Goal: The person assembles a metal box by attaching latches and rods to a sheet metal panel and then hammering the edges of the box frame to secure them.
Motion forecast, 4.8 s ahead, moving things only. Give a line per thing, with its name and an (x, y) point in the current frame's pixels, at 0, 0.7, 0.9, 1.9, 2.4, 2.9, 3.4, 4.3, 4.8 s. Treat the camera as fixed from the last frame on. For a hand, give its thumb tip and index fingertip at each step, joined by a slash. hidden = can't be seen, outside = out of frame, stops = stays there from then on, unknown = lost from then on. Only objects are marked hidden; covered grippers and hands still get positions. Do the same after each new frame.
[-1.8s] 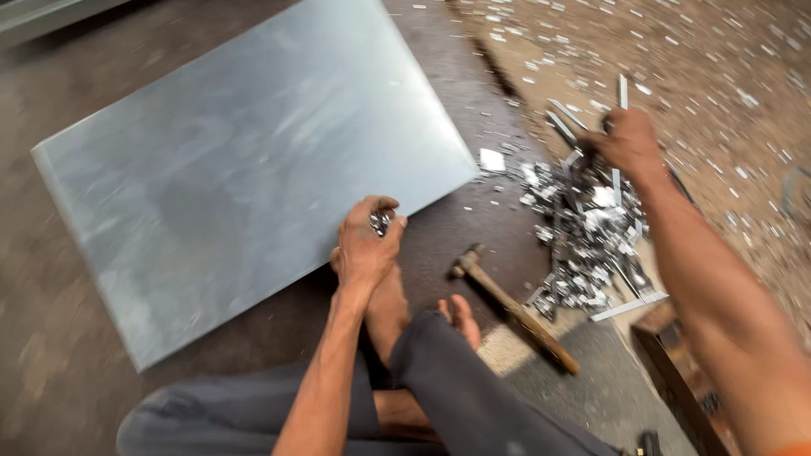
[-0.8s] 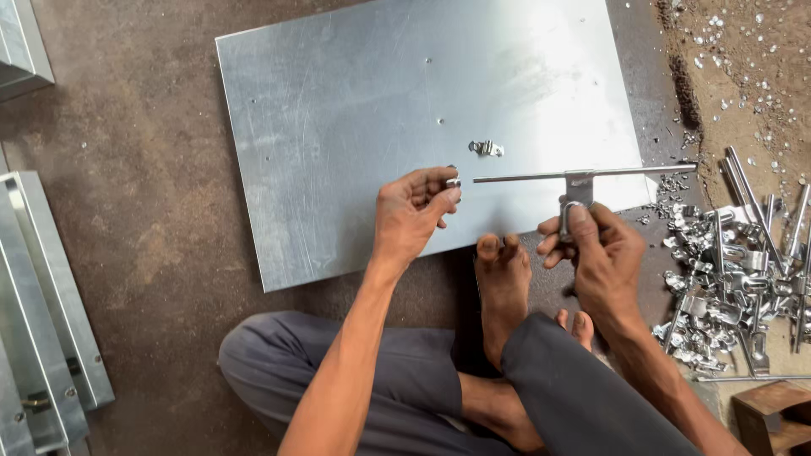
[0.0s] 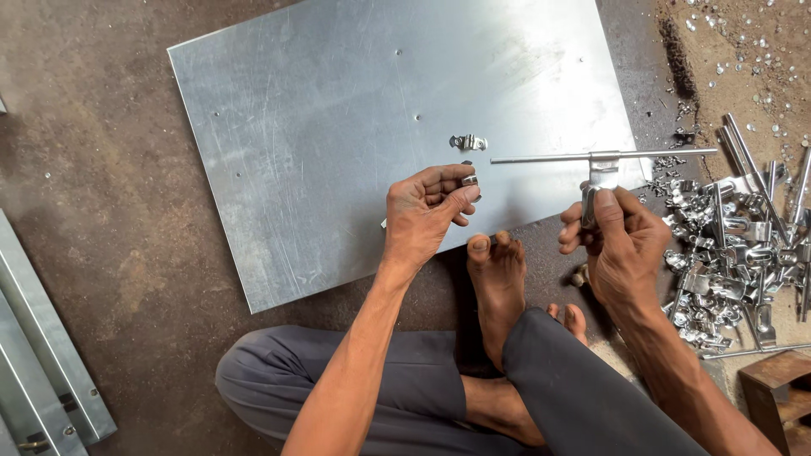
steel latch rod with hasp: (604, 157) (493, 253) (491, 250) (477, 196) (436, 202) (415, 211) (417, 211) (421, 215) (433, 218)
small steel saddle bracket: (469, 181) (490, 269) (490, 266) (467, 213) (426, 216) (429, 221) (431, 224) (437, 231) (437, 231)
small steel saddle bracket: (469, 143) (454, 131) (453, 127) (496, 166) (460, 178) (410, 183) (411, 184) (397, 149) (415, 147)
small steel latch staple: (384, 224) (384, 224) (384, 224) (399, 238) (466, 240) (455, 200) (458, 202) (470, 205) (470, 205)
left hand: (475, 189)/(472, 171) (456, 141)/(466, 122) (444, 146)/(463, 114) (408, 235)/(404, 223) (418, 281)/(417, 269) (417, 237)/(412, 223) (419, 239)/(414, 228) (397, 154)/(372, 143) (476, 318)/(477, 301)
right hand: (603, 192)/(579, 201) (528, 240)/(528, 259) (521, 238)/(519, 256) (513, 216)/(495, 230) (469, 226)/(449, 220) (462, 227)/(438, 198) (464, 213)/(439, 196) (504, 211)/(503, 195) (618, 258)/(621, 245)

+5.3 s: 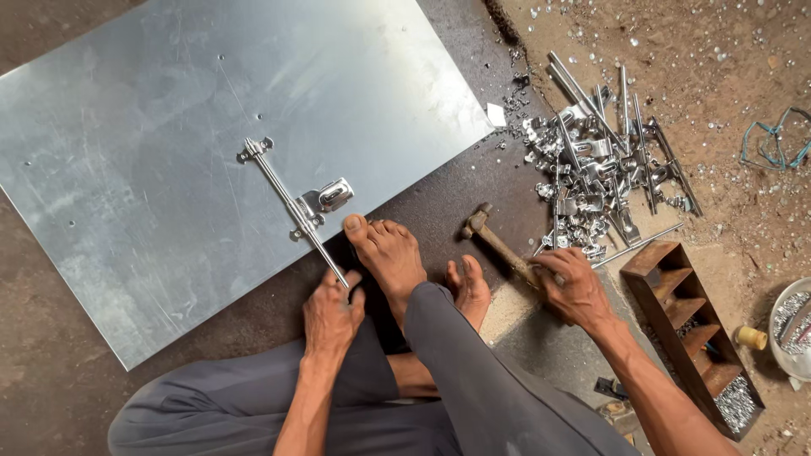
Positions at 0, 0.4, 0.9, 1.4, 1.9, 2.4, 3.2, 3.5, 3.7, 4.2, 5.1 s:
galvanized sheet metal panel: (234, 137) (234, 137) (267, 106) (246, 150) stops
small steel saddle bracket: (255, 149) (255, 149) (255, 149) (255, 149) (255, 149) (247, 162) (248, 167) (248, 167) (248, 170) stops
thin dark marking tool: hidden hidden hidden (451, 189) (440, 200) (307, 220) (283, 238) (288, 237) (274, 159) (252, 156) (241, 170)
left hand: (362, 293)/(356, 274) (346, 327)/(326, 305) (316, 345)/(298, 338) (338, 300)/(334, 286) (298, 211)/(223, 146) (298, 224)/(237, 153) (296, 222)/(239, 159) (296, 222)/(240, 158) (297, 226)/(238, 161) (295, 224)/(243, 161) (298, 222)/(230, 158)
right hand: (540, 276)/(533, 262) (488, 222)/(493, 179) (423, 130)/(422, 110) (468, 204)/(458, 175) (439, 209)/(436, 195) (309, 231)/(297, 218) (289, 250)/(271, 234) (297, 247)/(280, 235) (268, 159)/(267, 152) (250, 161)/(248, 153) (249, 173)/(241, 164)

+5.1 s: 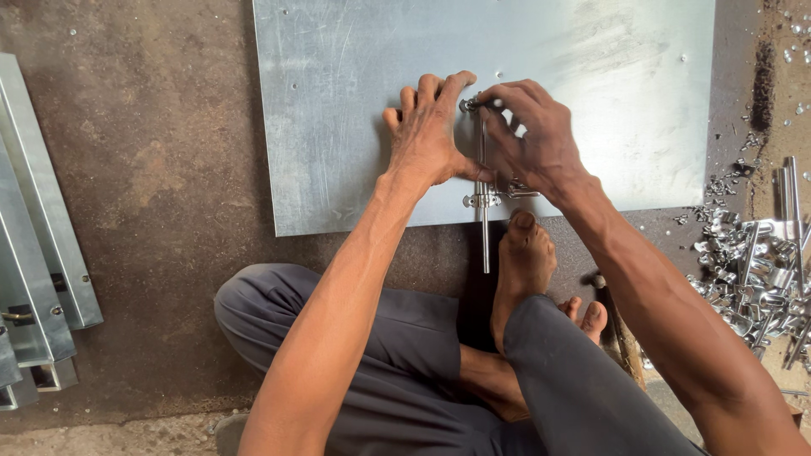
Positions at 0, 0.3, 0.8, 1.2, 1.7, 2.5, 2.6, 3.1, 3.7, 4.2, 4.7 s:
galvanized sheet metal panel: (483, 86) (483, 86) (483, 86) (483, 86) (483, 86) (483, 86) (483, 86) (483, 86) (494, 80) (495, 85) (509, 73)
steel latch rod with hasp: (484, 184) (485, 182) (480, 179) (476, 176) (476, 176) (458, 220) (460, 239) (428, 244) stops
small steel saddle bracket: (475, 104) (484, 102) (474, 98) (474, 98) (474, 98) (501, 139) (503, 222) hidden hidden hidden hidden
small steel latch staple: (521, 189) (521, 189) (521, 189) (512, 178) (513, 179) (523, 176) (526, 178) (578, 226) stops
thin dark marking tool: (487, 101) (564, 194) (551, 180) (537, 195) (537, 176) hidden hidden hidden hidden hidden hidden
left hand: (487, 180)/(472, 78) (489, 178)/(471, 92) (424, 154)/(427, 165) (510, 197)/(510, 169) (509, 197)/(509, 176) (472, 192)/(488, 136) (451, 259)/(486, 219) (453, 279)/(447, 241) (398, 232)/(409, 232) (396, 235)/(413, 237) (561, 236)/(567, 205)
right hand: (491, 110)/(490, 96) (568, 184)/(557, 180) (544, 185)/(542, 171) (536, 203)/(538, 186) (534, 184)/(536, 169) (531, 190)/(541, 170) (533, 199)/(541, 181) (652, 233)/(632, 235) (673, 205)/(663, 225) (676, 207)/(660, 222) (582, 227)/(588, 219)

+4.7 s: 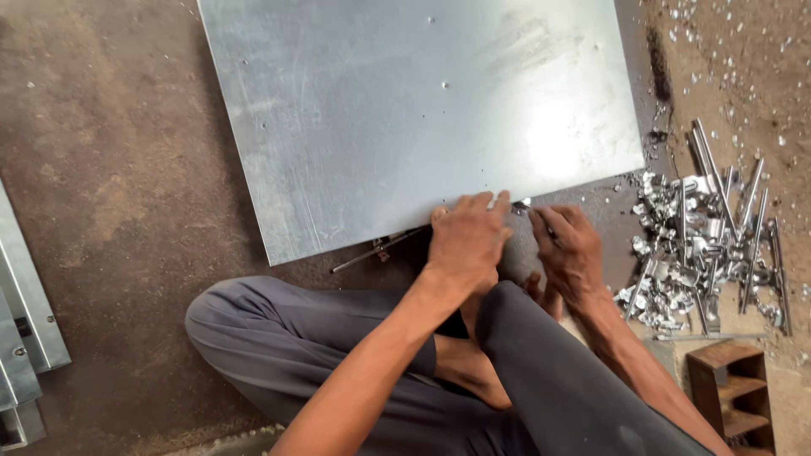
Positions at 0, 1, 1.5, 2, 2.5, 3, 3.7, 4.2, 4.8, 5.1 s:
galvanized sheet metal panel: (432, 96) (457, 96) (445, 108) (446, 116) stops
round-headed steel punch: (499, 251) (499, 251) (499, 251) (499, 251) (555, 249) (448, 205) (451, 214) (451, 209) (438, 183) (466, 206)
wooden-handled ball-peen hammer: (587, 319) (587, 319) (587, 319) (587, 319) (587, 319) (599, 309) (535, 272) (630, 301) (573, 273) (570, 279)
left hand: (507, 224)/(506, 196) (280, 193)/(269, 168) (299, 224)/(260, 189) (297, 228)/(259, 193) (531, 262)/(534, 246) (451, 212)/(452, 199) (448, 218)/(448, 214) (451, 217)/(455, 208) (458, 205)/(467, 199) (472, 221)/(474, 211)
right hand: (527, 218)/(530, 211) (613, 176)/(617, 199) (570, 199)/(567, 201) (572, 210)/(570, 211) (564, 264)/(565, 249) (609, 343)/(623, 331) (570, 323)/(567, 325) (648, 370)/(633, 345) (599, 335)/(587, 334) (600, 341)/(591, 326)

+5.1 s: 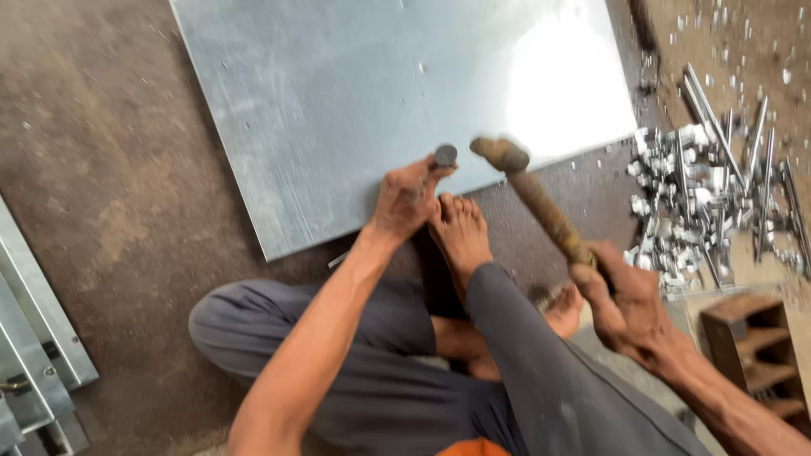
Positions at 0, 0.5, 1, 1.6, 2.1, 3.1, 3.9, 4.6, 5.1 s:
galvanized sheet metal panel: (409, 82) (409, 82) (409, 82) (409, 82) (409, 82) (409, 82) (397, 108) (372, 97) (372, 97)
round-headed steel punch: (444, 161) (438, 157) (450, 168) (465, 136) (470, 134) (481, 148) (214, 233) (383, 111) (374, 107)
wooden-handled ball-peen hammer: (545, 213) (579, 229) (567, 232) (586, 188) (664, 197) (655, 241) (598, 128) (487, 123) (555, 115)
left hand: (448, 174)/(449, 163) (442, 170)/(446, 159) (450, 172)/(453, 158) (472, 146)/(473, 138) (469, 148)/(467, 147) (490, 156)/(487, 150) (231, 224)/(233, 214) (388, 123)/(390, 119) (384, 119)/(384, 117)
right hand: (582, 270)/(576, 258) (601, 287)/(592, 270) (590, 285)/(585, 266) (610, 260)/(606, 266) (601, 256)/(595, 264) (649, 282)/(636, 277) (597, 183)/(608, 188) (509, 194)/(514, 159) (526, 187)/(529, 164)

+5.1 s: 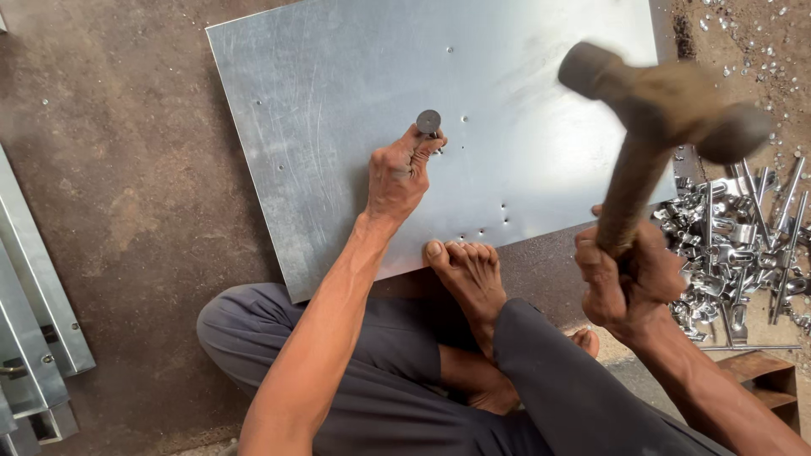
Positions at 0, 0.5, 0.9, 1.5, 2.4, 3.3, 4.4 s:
small steel saddle bracket: hidden hidden hidden hidden hidden (350, 297) (537, 300)
round-headed steel punch: (428, 127) (457, 124) (457, 121) (428, 280) (449, 328) (449, 328) hidden
wooden-handled ball-peen hammer: (637, 171) (574, 162) (538, 158) (600, 314) (589, 313) stops
left hand: (437, 140)/(437, 137) (465, 134)/(464, 122) (465, 133)/(461, 128) (431, 294)/(428, 293) (432, 315)/(427, 276) (347, 302)/(342, 269) (535, 316)/(534, 303)
right hand: (593, 238)/(596, 213) (582, 232)/(589, 199) (560, 237)/(560, 218) (627, 361)/(629, 331) (640, 235)/(642, 221) (631, 188)/(640, 168) (662, 209)/(667, 204)

